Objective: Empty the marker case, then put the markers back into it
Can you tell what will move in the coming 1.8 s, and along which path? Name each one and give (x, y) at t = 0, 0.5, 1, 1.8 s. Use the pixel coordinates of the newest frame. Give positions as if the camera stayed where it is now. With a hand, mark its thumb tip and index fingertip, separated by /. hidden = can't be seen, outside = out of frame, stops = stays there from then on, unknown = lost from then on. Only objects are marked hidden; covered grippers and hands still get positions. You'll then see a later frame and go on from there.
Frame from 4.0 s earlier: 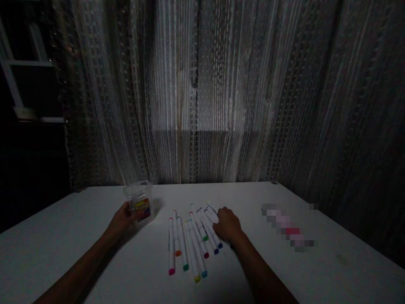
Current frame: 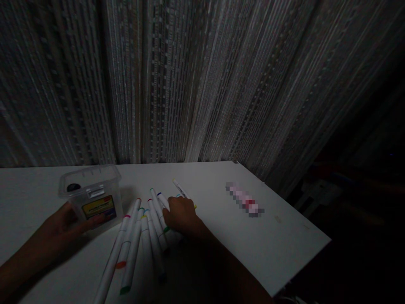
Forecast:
clear plastic marker case: (95, 201) (94, 200) (97, 199) (102, 195)
white marker with black cap: (78, 198) (76, 198) (80, 198) (91, 192)
white marker with dark blue cap: (173, 211) (173, 211) (174, 200) (89, 162)
right hand: (164, 209)/(169, 208) (165, 209)/(169, 207) (166, 189)/(170, 198) (87, 145)/(93, 152)

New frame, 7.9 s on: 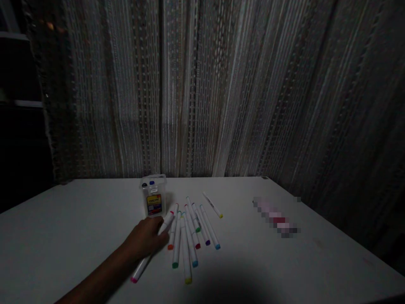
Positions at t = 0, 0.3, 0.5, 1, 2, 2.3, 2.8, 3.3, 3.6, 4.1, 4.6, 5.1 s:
clear plastic marker case: (154, 195) (154, 195) (154, 195) (154, 195) (154, 195) (154, 195) (154, 195) (154, 195) (154, 195) (152, 196) (151, 214) (153, 220)
white marker with black cap: (146, 193) (146, 193) (146, 193) (146, 193) (146, 193) (146, 193) (146, 193) (146, 193) (146, 193) (143, 191) (139, 206) (142, 214)
white marker with dark blue cap: (153, 187) (153, 187) (153, 187) (153, 187) (153, 187) (153, 187) (153, 187) (153, 187) (153, 187) (149, 185) (148, 203) (152, 211)
white marker with bright pink cap: (153, 246) (133, 165) (145, 162) (152, 181) (155, 185) (155, 185) (155, 185) (155, 185) (155, 185) (155, 184) (159, 195) (164, 201)
white marker with dark red cap: (192, 227) (192, 227) (192, 227) (192, 227) (192, 227) (192, 227) (190, 215) (151, 195) (115, 159) (128, 169) (139, 183) (147, 197)
left hand: (164, 230)/(163, 231) (138, 166)/(136, 167) (148, 160)/(146, 160) (157, 184)/(154, 183) (148, 186)/(149, 178) (145, 184)/(149, 179) (156, 199)/(162, 196) (162, 199)/(164, 200) (126, 163)/(126, 161) (137, 171)/(138, 174) (149, 186)/(148, 183) (148, 190)/(148, 189)

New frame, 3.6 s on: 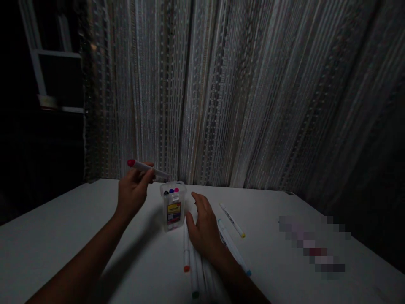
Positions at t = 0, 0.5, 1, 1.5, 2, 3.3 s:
clear plastic marker case: (173, 205) (172, 206) (171, 226) (174, 234) (173, 233) (169, 232)
white marker with black cap: (166, 201) (165, 200) (161, 217) (165, 226) (161, 227) (157, 227)
white marker with dark blue cap: (171, 195) (171, 194) (170, 215) (175, 224) (171, 224) (178, 221)
white marker with bright pink cap: (177, 195) (176, 193) (181, 206) (186, 214) (183, 213) (179, 208)
white marker with dark red cap: (148, 169) (154, 177) (165, 193) (171, 208) (166, 213) (160, 214)
white marker with yellow cap: (209, 278) (209, 278) (209, 278) (209, 278) (209, 278) (204, 285)
left hand: (154, 171)/(152, 169) (161, 179)/(160, 181) (172, 196)/(170, 192) (172, 201)/(170, 198) (160, 206)/(165, 202) outside
right hand: (190, 211)/(190, 192) (167, 207)/(175, 185) (171, 231)/(174, 209) (178, 242)/(178, 216) (176, 249)/(178, 223) (198, 236)/(193, 224)

